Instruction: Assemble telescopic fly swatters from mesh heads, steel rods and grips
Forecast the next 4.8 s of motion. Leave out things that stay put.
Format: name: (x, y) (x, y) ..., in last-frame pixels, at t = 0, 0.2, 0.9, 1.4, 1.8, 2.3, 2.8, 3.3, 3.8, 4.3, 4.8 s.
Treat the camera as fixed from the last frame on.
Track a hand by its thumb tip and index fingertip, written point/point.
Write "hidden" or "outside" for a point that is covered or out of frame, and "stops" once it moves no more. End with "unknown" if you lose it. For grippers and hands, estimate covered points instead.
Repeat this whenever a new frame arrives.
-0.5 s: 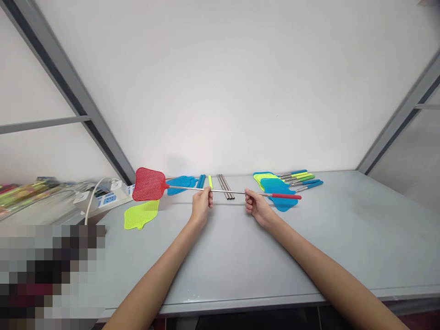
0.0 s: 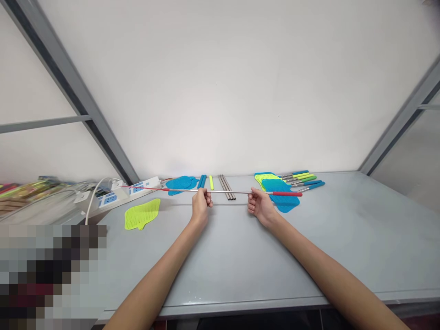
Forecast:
red telescopic fly swatter: (213, 191) (211, 191) (203, 192) (204, 198) (202, 203) (210, 205) stops
left hand: (206, 190)/(208, 196) (204, 189)/(206, 195) (222, 191)/(220, 201) (234, 200)/(236, 212) (234, 197)/(233, 216) (235, 199)/(236, 217) (234, 202)/(237, 216) (234, 203)/(237, 216) (234, 202)/(236, 216) (234, 202)/(237, 216) (236, 201)/(233, 216)
right hand: (251, 187)/(252, 198) (254, 185)/(258, 198) (244, 193)/(243, 205) (237, 200)/(239, 212) (236, 201)/(242, 215) stops

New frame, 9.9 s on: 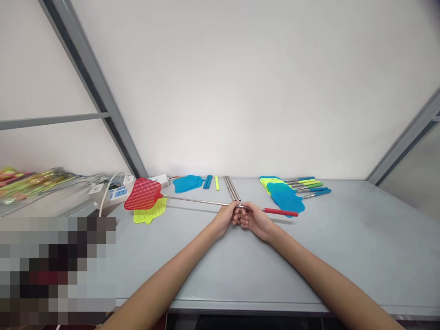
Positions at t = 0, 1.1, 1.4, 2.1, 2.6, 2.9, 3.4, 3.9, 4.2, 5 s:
red telescopic fly swatter: (211, 204) (211, 203) (212, 203) (218, 200) (213, 202) (213, 201) (214, 197) (216, 196) (214, 194) (213, 193)
left hand: (240, 200)/(240, 214) (240, 200)/(237, 214) (241, 199)/(239, 214) (248, 206)/(248, 212) (244, 206)/(250, 205) (243, 207)/(246, 209) (237, 202)/(234, 207) (232, 199)/(228, 203) (230, 196)/(225, 201) (232, 196)/(230, 199)
right hand: (241, 203)/(244, 215) (242, 203)/(243, 215) (242, 204)/(245, 215) (245, 202)/(249, 211) (245, 202)/(249, 211) (245, 202)/(249, 212) (240, 200)/(248, 209) (241, 199)/(249, 207) (245, 197)/(253, 205) (253, 196)/(263, 206)

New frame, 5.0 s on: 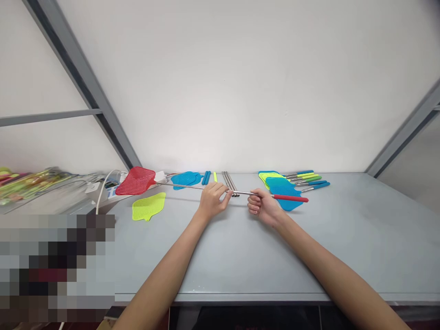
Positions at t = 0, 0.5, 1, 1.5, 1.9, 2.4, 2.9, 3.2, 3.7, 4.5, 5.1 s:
red telescopic fly swatter: (211, 190) (207, 190) (203, 196) (201, 199) (200, 198) (201, 202) (201, 202) (201, 201) (202, 202) (196, 195) (194, 193)
left hand: (231, 192)/(228, 195) (238, 194)/(236, 195) (246, 200)/(243, 202) (244, 200)/(243, 205) (246, 201)/(241, 204) (244, 200)/(242, 205) (244, 201)/(242, 206) (243, 201)/(241, 206) (243, 200)/(240, 206) (240, 199)/(233, 204) (232, 195)/(225, 201)
right hand: (251, 191)/(261, 201) (252, 192)/(262, 202) (246, 196)/(253, 207) (246, 197)/(254, 207) (246, 197)/(255, 208) (245, 196)/(251, 206) (245, 197)/(252, 207) (245, 195)/(252, 207) (244, 193)/(251, 208) (242, 196)/(250, 204) (245, 194)/(257, 202)

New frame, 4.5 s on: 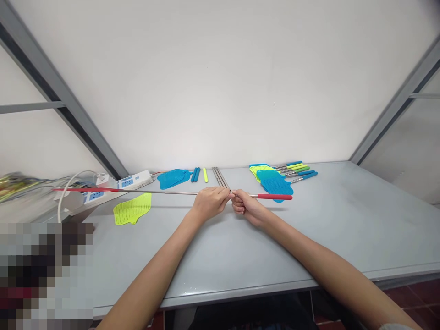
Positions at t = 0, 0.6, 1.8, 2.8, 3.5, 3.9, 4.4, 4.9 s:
red telescopic fly swatter: (183, 193) (181, 191) (182, 190) (189, 196) (198, 198) (194, 198) (189, 198) (187, 203)
left hand: (231, 195)/(224, 200) (222, 191)/(216, 197) (214, 187)/(206, 197) (234, 195)/(224, 198) (235, 195)/(230, 198) (229, 192)/(226, 195) (230, 194)/(223, 198) (234, 197)/(230, 198)
right hand: (233, 191)/(241, 199) (236, 189)/(248, 196) (245, 185)/(255, 194) (242, 187)/(244, 203) (243, 185)/(252, 196) (261, 177)/(268, 191) (260, 180)/(265, 192) (253, 186)/(258, 194)

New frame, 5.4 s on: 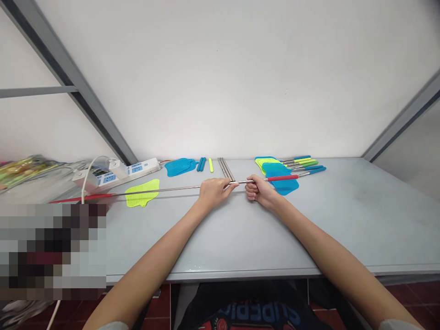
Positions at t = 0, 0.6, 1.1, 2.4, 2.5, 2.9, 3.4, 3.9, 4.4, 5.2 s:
red telescopic fly swatter: (187, 188) (188, 180) (187, 179) (184, 182) (185, 182) (186, 183) (187, 183) (184, 176) stops
left hand: (237, 183)/(226, 190) (237, 175)/(227, 185) (234, 175)/(223, 183) (232, 178)/(222, 184) (233, 178)/(222, 184) (234, 178)/(226, 183) (234, 179)/(236, 178) (238, 173)/(228, 180) stops
right hand: (247, 178)/(258, 186) (255, 171)/(267, 179) (261, 169)/(273, 177) (259, 170)/(265, 180) (260, 170)/(264, 180) (262, 169)/(265, 180) (263, 167)/(270, 180) (266, 167)/(272, 174) (269, 164)/(277, 171) (272, 162)/(279, 172)

